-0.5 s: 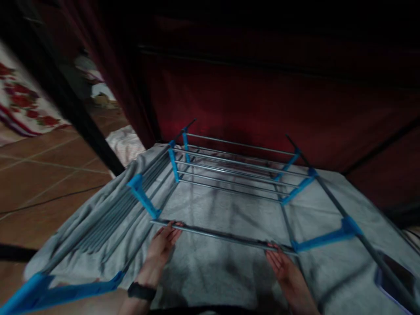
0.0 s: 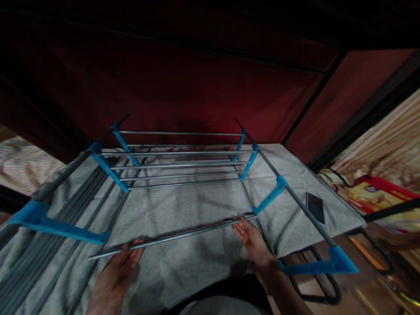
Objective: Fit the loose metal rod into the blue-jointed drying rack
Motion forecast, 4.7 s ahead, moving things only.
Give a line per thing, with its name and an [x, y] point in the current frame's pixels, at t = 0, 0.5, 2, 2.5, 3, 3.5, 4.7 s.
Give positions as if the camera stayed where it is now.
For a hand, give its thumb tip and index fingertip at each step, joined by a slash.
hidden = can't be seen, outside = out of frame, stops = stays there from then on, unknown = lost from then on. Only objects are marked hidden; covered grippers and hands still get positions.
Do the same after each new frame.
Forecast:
gray metal rod: [184, 232] [184, 236] [192, 236] [183, 239] [171, 241] [178, 237] [140, 190]
left hand: [133, 251]/[131, 244] [141, 249]/[139, 245] [173, 253]/[182, 239] [166, 256]/[179, 240] [168, 250]/[173, 248] [175, 246]/[175, 240] [169, 214]/[166, 209]
right hand: [241, 219]/[241, 222] [241, 221]/[243, 224] [231, 226]/[230, 225] [228, 228]/[227, 225] [228, 215]/[229, 215] [224, 205]/[223, 205] [170, 195]/[161, 189]

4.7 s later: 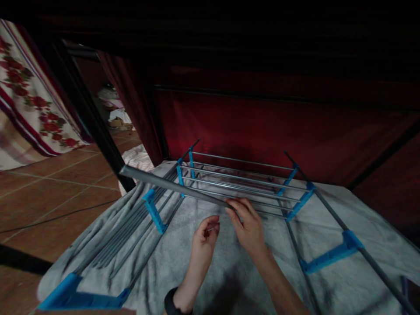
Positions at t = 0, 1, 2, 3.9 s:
gray metal rod: [210, 199] [215, 237] [206, 245] [227, 254]
left hand: [221, 226]/[218, 221] [201, 234]/[200, 238] [179, 248]/[180, 245] [163, 246]/[164, 248]
right hand: [229, 210]/[223, 202] [235, 242]/[225, 234] [270, 245]/[272, 237] [282, 260]/[282, 257]

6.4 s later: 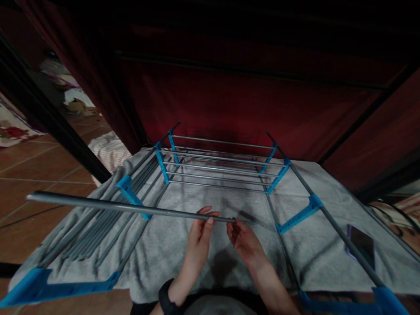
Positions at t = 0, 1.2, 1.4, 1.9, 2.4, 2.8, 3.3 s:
gray metal rod: [172, 214] [228, 221] [216, 226] [215, 230] [215, 231] [211, 228] [210, 228]
left hand: [213, 219]/[209, 210] [206, 230]/[221, 219] [206, 233]/[219, 223] [210, 234]/[217, 230] [197, 235]/[207, 228] [175, 232]/[183, 226] [175, 231]/[184, 225]
right hand: [234, 220]/[234, 220] [242, 227]/[242, 226] [244, 231]/[243, 230] [254, 235]/[251, 230] [256, 237]/[254, 232] [254, 230]/[254, 231] [254, 231]/[255, 231]

